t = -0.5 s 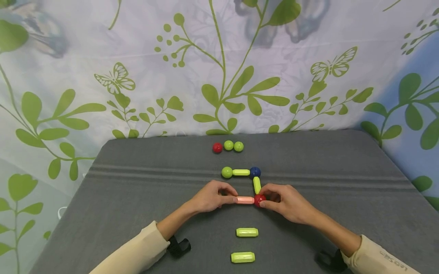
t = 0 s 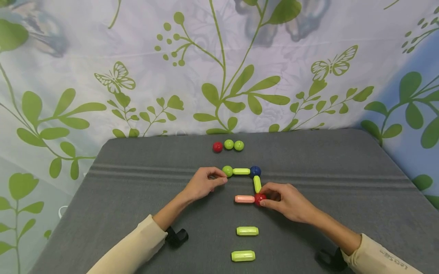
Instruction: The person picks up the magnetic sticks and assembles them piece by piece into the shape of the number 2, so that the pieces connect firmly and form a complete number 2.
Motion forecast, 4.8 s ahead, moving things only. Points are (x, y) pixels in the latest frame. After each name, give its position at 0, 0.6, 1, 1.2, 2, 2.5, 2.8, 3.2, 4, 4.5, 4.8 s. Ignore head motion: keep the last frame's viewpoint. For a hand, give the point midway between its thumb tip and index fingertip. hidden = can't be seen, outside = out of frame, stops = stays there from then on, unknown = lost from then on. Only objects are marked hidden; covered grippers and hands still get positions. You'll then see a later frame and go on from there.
red magnetic ball: (217, 148) (217, 148) (217, 148) (217, 148) (218, 147) (219, 147) (218, 148) (217, 150) (223, 172) (223, 184) (225, 188)
left hand: (230, 181) (220, 158) (217, 147) (218, 145) (220, 146) (221, 147) (220, 146) (219, 148) (223, 171) (228, 182) (229, 187)

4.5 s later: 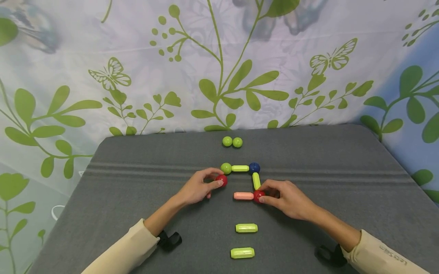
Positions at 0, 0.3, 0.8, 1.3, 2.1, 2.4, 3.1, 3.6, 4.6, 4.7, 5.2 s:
red magnetic ball: (222, 181) (223, 185) (224, 193) (228, 195) stops
left hand: (226, 179) (228, 185) (230, 193) (232, 196) (232, 194) (232, 194) (233, 196) (232, 196) (240, 205) (245, 213) (252, 230)

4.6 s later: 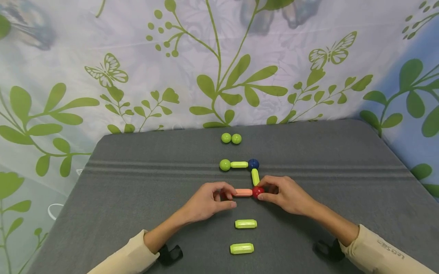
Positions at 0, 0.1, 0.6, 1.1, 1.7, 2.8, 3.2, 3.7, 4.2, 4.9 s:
lime green magnetic stick: (246, 224) (246, 224) (246, 224) (242, 222) (227, 214) (225, 206) (223, 205) (222, 206) (225, 208) (226, 209)
left hand: (239, 202) (243, 210) (251, 226) (246, 225) (231, 217) (229, 204) (226, 202) (226, 202) (231, 204) (232, 205)

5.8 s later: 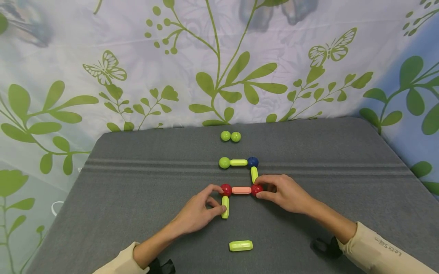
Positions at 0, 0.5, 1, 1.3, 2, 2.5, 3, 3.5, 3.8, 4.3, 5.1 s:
green magnetic ball: (226, 135) (226, 135) (226, 135) (226, 135) (226, 135) (226, 135) (226, 135) (226, 135) (226, 137) (224, 138) (219, 144)
left hand: (228, 202) (226, 200) (221, 190) (216, 181) (220, 160) (221, 147) (223, 140) (229, 135) (231, 136) (229, 137) (224, 144)

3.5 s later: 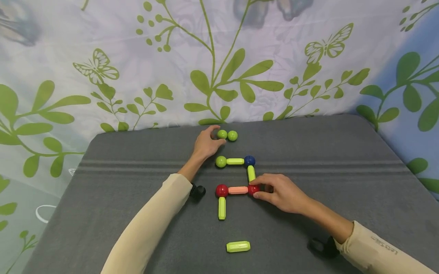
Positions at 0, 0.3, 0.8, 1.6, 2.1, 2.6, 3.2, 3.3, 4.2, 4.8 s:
green magnetic ball: (222, 135) (222, 136) (220, 138) (215, 143) (214, 158) (216, 169) (220, 181) (220, 184) (223, 213) (222, 228)
left hand: (226, 134) (227, 135) (226, 137) (220, 143) (218, 158) (221, 169) (224, 180) (225, 184) (228, 214) (227, 224)

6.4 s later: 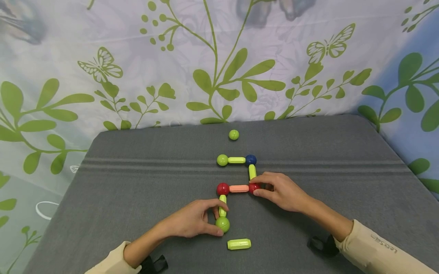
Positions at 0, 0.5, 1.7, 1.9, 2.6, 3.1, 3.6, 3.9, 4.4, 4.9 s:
lime green magnetic stick: (239, 244) (239, 244) (239, 244) (239, 244) (239, 245) (240, 238) (243, 221) (241, 224) stops
right hand: (255, 189) (255, 189) (252, 218) (246, 232) (245, 243) (247, 237) (249, 221) (247, 222) stops

